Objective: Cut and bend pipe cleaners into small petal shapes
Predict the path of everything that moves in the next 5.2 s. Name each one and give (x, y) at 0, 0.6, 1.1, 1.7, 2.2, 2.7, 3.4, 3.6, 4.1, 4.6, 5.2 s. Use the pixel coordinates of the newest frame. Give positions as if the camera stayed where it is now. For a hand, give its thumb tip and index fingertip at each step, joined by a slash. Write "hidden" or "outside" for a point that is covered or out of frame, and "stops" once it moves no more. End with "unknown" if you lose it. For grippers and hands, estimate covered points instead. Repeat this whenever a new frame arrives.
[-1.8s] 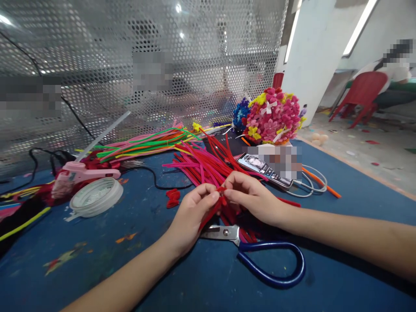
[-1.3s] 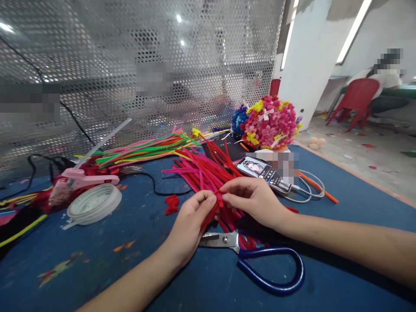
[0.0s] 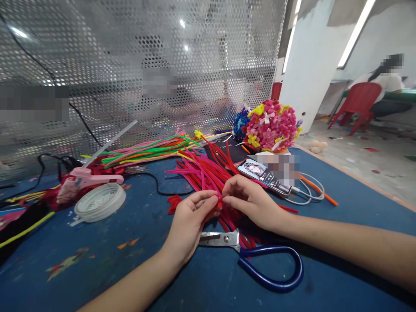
red pipe cleaner petal: (220, 204) (228, 217) (229, 217) (216, 204) (222, 210) (224, 209) (216, 213) (222, 203) (224, 208) (227, 211) (228, 202)
left hand: (220, 198)/(218, 196) (229, 209)/(229, 217) (230, 209)/(231, 211) (215, 194)/(213, 198) (222, 210)/(224, 210) (223, 211)/(225, 210) (216, 198)/(219, 198) (224, 205)/(227, 207) (227, 209)/(228, 209) (232, 221)/(225, 227) (229, 211)/(230, 219)
right hand: (224, 200)/(224, 196) (224, 204)/(235, 195) (222, 205)/(232, 195) (222, 219)/(213, 217) (217, 218)/(228, 239) (218, 221)/(232, 243) (220, 224)/(226, 200) (219, 217)/(227, 200) (229, 201)/(224, 203) (235, 192)/(229, 192) (240, 182)/(233, 183)

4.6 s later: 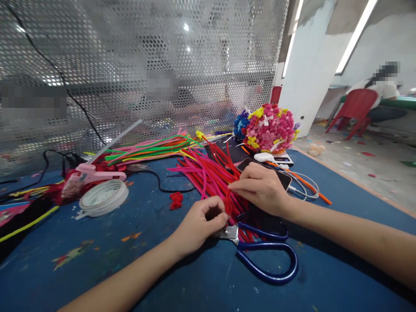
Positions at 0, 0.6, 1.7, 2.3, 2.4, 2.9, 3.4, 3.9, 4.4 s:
red pipe cleaner petal: (228, 206) (228, 198) (222, 200) (222, 206) (222, 207) (220, 207) (228, 219) (226, 218) (225, 218)
left hand: (231, 215)/(225, 221) (229, 206)/(230, 213) (224, 202)/(222, 203) (225, 211)/(228, 202) (225, 212)/(228, 204) (225, 208)/(222, 208) (218, 230)/(233, 225) (227, 201)/(235, 234) (231, 223)/(225, 238)
right hand: (235, 189)/(229, 189) (239, 179)/(234, 180) (223, 210)/(222, 205) (227, 205)/(225, 210) (226, 206)/(225, 212) (226, 207)/(222, 211) (229, 219)/(240, 225) (240, 229)/(242, 228) (237, 223)/(243, 234)

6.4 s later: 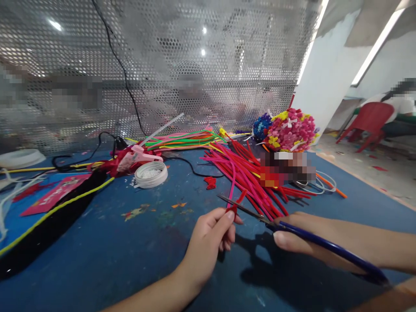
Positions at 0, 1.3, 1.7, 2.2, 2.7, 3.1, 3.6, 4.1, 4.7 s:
red pipe cleaner petal: (232, 209) (224, 207) (200, 185) hidden hidden hidden hidden hidden hidden
blue-handled scissors: (286, 230) (292, 223) (279, 250) (271, 247) stops
small pile of red petals: (210, 183) (210, 183) (210, 183) (209, 180) (206, 185) (203, 188) (197, 192) (217, 189) (201, 187)
left hand: (234, 212)/(241, 227) (228, 205)/(231, 219) (204, 185)/(201, 190) (212, 195)/(218, 186) (210, 193)/(216, 186) (210, 195)/(216, 188) (207, 194)/(210, 176) (214, 206)/(222, 198) (215, 197)/(219, 199)
right hand: (273, 238)/(288, 251) (291, 244)/(297, 228) (289, 256)/(284, 240) (257, 212)/(251, 209) (305, 144)/(298, 176) (239, 170)/(235, 170) (230, 157)/(225, 155) (242, 192)/(228, 189) (244, 185)/(239, 180)

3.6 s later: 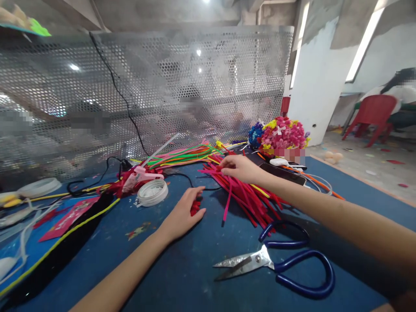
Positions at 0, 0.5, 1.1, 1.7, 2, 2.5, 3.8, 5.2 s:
bunch of red and pink pipe cleaners: (246, 191) (246, 191) (246, 191) (246, 191) (250, 183) (246, 177) (242, 198) (228, 198)
small pile of red petals: (195, 207) (214, 203) (195, 204) (179, 205) (171, 205) stops
left hand: (204, 208)/(207, 190) (211, 221)/(220, 211) (211, 211)/(216, 212) (192, 198)/(196, 191) (229, 195)/(236, 187) (247, 192)/(243, 196) (243, 188)/(244, 190) (241, 194)/(241, 196)
right hand: (223, 171)/(219, 169) (238, 203)/(224, 202) (238, 197)/(233, 192) (255, 169)/(257, 173) (259, 179)/(260, 178) (261, 162)/(261, 164) (247, 192)/(245, 194) unknown

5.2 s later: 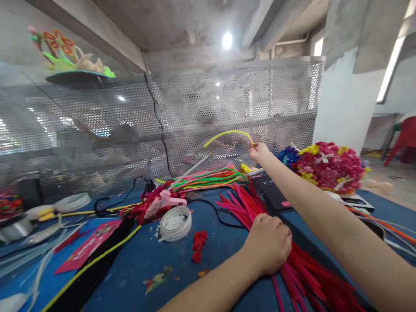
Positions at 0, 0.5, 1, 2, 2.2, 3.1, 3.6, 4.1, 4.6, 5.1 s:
bunch of red and pink pipe cleaners: (276, 243) (272, 240) (269, 237) (287, 244) (287, 240) (289, 238) (305, 168) (310, 151) (323, 170) (326, 205)
yellow pipe cleaner: hidden hidden (213, 174) (242, 189) stops

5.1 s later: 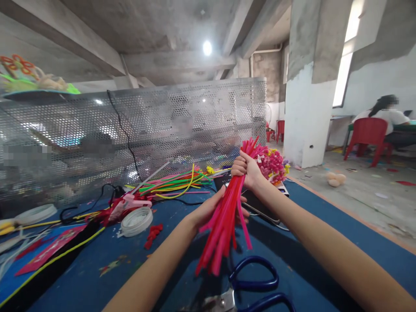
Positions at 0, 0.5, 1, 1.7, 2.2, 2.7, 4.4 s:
bunch of red and pink pipe cleaners: (231, 199) (211, 194) (208, 200) (211, 198) (211, 201) (212, 208) (216, 218)
pink pipe cleaner: hidden hidden (233, 214) (238, 217) (240, 221) (245, 217) (244, 168)
left hand: (227, 186)/(246, 202) (222, 186)/(220, 183) (215, 187)/(212, 183) (215, 184)/(214, 184) (217, 190)/(215, 186) (220, 190)/(218, 181) (211, 196)/(208, 196)
right hand: (242, 145)/(247, 163) (205, 182)/(207, 187) (210, 180)/(211, 185) (211, 179)/(212, 179) (208, 186)/(211, 183) (208, 177)/(207, 186) (241, 147)/(241, 151)

